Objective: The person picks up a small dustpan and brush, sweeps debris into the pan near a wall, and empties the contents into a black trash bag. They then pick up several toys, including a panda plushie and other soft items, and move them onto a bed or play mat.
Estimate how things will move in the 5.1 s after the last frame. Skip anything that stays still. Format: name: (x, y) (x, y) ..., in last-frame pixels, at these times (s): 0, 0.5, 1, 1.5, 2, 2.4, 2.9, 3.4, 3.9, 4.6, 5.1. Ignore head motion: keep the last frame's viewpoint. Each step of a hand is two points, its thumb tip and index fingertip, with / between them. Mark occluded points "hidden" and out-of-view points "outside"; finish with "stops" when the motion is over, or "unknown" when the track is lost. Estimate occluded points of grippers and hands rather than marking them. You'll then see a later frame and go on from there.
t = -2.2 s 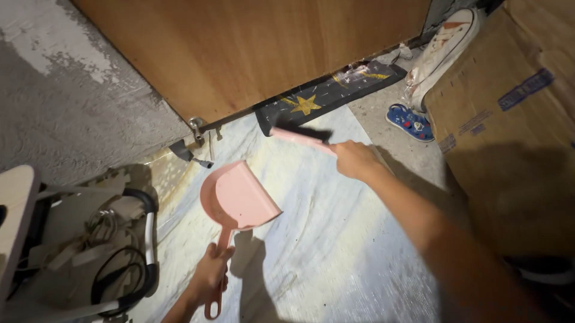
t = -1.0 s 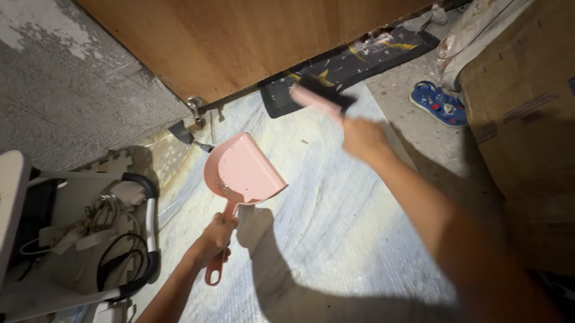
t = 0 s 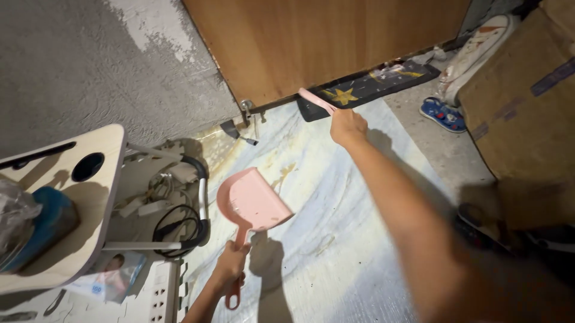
pink dustpan: (252, 203) (247, 212) (241, 214) (240, 247) (240, 250) (232, 261) (239, 289) (239, 295) (294, 301) outside (434, 319)
pink hand brush with black bristles: (316, 100) (276, 189) (253, 226) (350, 223) (342, 211) (300, 249) (247, 305) outside outside outside outside
left hand: (247, 243)/(241, 251) (241, 254)/(236, 260) (238, 259)/(233, 262) (221, 299)/(216, 297) (230, 299)/(225, 296) (204, 315)/(203, 308) outside outside outside outside outside
right hand: (340, 125)/(340, 124) (325, 199)/(317, 193) (304, 258)/(290, 241) (351, 265)/(357, 270) (333, 258)/(340, 252) outside/(333, 308) outside outside outside outside outside

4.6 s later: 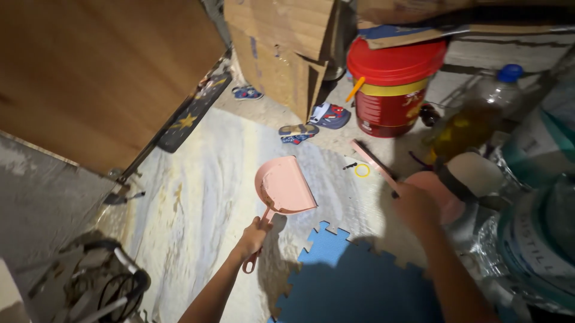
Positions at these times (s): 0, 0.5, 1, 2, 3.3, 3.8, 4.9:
pink dustpan: (283, 187) (286, 183) (288, 186) (291, 179) (287, 184) (306, 186) (296, 162)
pink hand brush with black bristles: (374, 164) (317, 187) (340, 166) (344, 163) (300, 148) (319, 135) (355, 114)
small yellow ring: (362, 170) (325, 182) (290, 194) hidden (410, 168) stops
blue Spider-Man clog: (330, 116) (330, 116) (330, 116) (330, 116) (321, 122) (326, 131) (244, 135)
small black stick-like scrap: (349, 166) (315, 181) (275, 198) (282, 191) (273, 197) (291, 198) (281, 171)
left hand: (271, 223)/(264, 221) (276, 219)/(270, 222) (279, 223)/(273, 223) (328, 141)/(324, 133) (277, 230)/(267, 232) (287, 231)/(284, 229) (286, 202)/(281, 206)
right hand: (333, 231)/(329, 214) (340, 230)/(339, 217) (358, 203)/(360, 199) (369, 201)/(367, 189) (346, 174)/(338, 162) (335, 171)/(335, 161) (366, 152)/(366, 146)

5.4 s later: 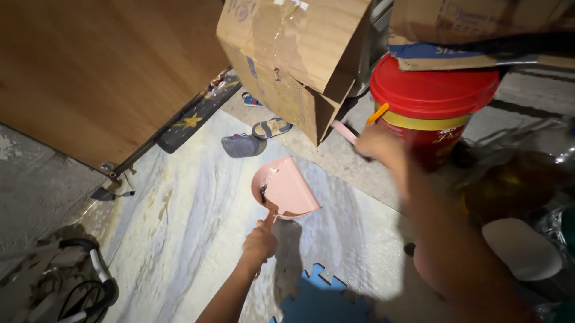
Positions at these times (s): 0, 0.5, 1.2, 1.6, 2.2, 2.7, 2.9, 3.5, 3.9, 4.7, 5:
pink hand brush with black bristles: (347, 134) (341, 160) (369, 151) (341, 145) (325, 186) (353, 153) (337, 168) (335, 165) (347, 195) (317, 193) (347, 180)
left hand: (268, 236)/(263, 229) (269, 233)/(264, 227) (265, 237)/(273, 205) (267, 237)/(273, 206) (266, 240)/(273, 206) (268, 237)/(261, 228) (269, 236)/(262, 227) (268, 237)/(262, 229) (269, 238)/(263, 230) (283, 209)/(266, 196) (312, 158)/(310, 150)
right hand: (360, 145)/(366, 144) (359, 180)/(367, 184) (384, 189)/(385, 190) (373, 150)/(371, 156) (361, 222)/(355, 211) (372, 169)/(374, 183) (364, 193)/(358, 186) (365, 177)/(358, 169) (386, 225)/(376, 215) (384, 242)/(376, 218) (417, 244)/(405, 222)

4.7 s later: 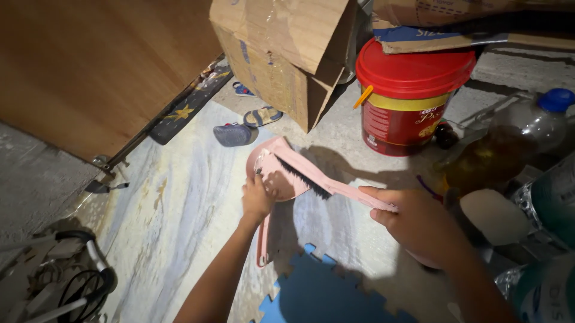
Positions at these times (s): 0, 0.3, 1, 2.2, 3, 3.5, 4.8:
pink hand brush with black bristles: (304, 170) (333, 159) (337, 114) (314, 112) (311, 105) (319, 105) (325, 118)
left hand: (275, 194)/(258, 182) (303, 145)/(301, 137) (323, 131)/(324, 132) (332, 123)/(331, 108) (323, 117)/(323, 113) (327, 127)/(330, 122) (328, 120)/(324, 113)
right hand: (366, 211)/(359, 190) (399, 215)/(388, 196) (380, 176)/(375, 147) (350, 177)/(344, 148) (346, 166)/(339, 139) (351, 163)/(348, 134) (355, 184)/(355, 159)

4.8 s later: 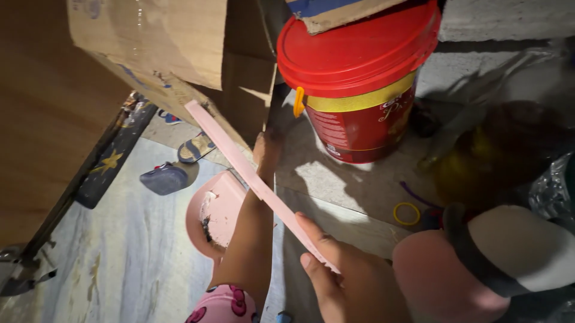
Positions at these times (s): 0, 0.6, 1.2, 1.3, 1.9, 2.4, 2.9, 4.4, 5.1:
pink hand brush with black bristles: (235, 159) (177, 179) (192, 222) (186, 228) (126, 236) outside (92, 197) (70, 197) (137, 234)
left hand: (279, 131)/(273, 123) (212, 158)/(212, 160) (214, 246)/(213, 221) (217, 251)/(213, 234) (190, 205)/(200, 216) (197, 218)/(207, 214) (157, 186)/(166, 189) (169, 192)/(185, 184) (138, 196)/(158, 181)
right hand: (306, 256)/(299, 211) (271, 279)/(264, 230) (265, 257)/(262, 216) (254, 258)/(255, 218) (242, 236)/(251, 230) (193, 180)/(197, 180) (208, 226)/(203, 208) (213, 214)/(204, 193) (216, 250)/(222, 237)

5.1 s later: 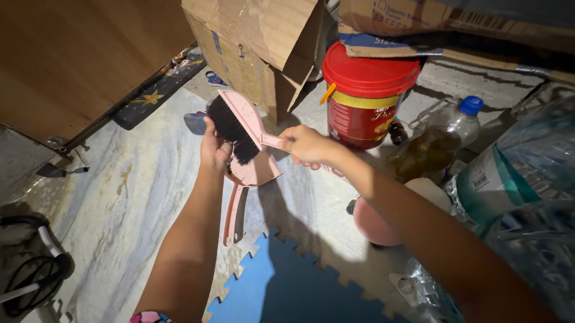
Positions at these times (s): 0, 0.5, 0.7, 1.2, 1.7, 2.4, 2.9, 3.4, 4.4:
pink hand brush with black bristles: (239, 124) (235, 137) (236, 139) (238, 131) (241, 130) (242, 151) (257, 51) (250, 96) (244, 102)
left hand: (206, 118)/(220, 113) (206, 137)/(208, 139) (206, 147)/(208, 146) (198, 128)/(209, 123) (208, 114)/(210, 119) (204, 146)/(203, 147) (192, 155)/(194, 156) (236, 158)/(233, 146) (192, 141)/(194, 143)
right hand: (278, 143)/(276, 143) (284, 148)/(276, 144) (281, 152)/(278, 145) (288, 144)/(279, 139) (289, 146)/(287, 136) (298, 160)/(297, 160) (315, 96)/(305, 93) (299, 117)/(295, 115) (295, 145)/(289, 131)

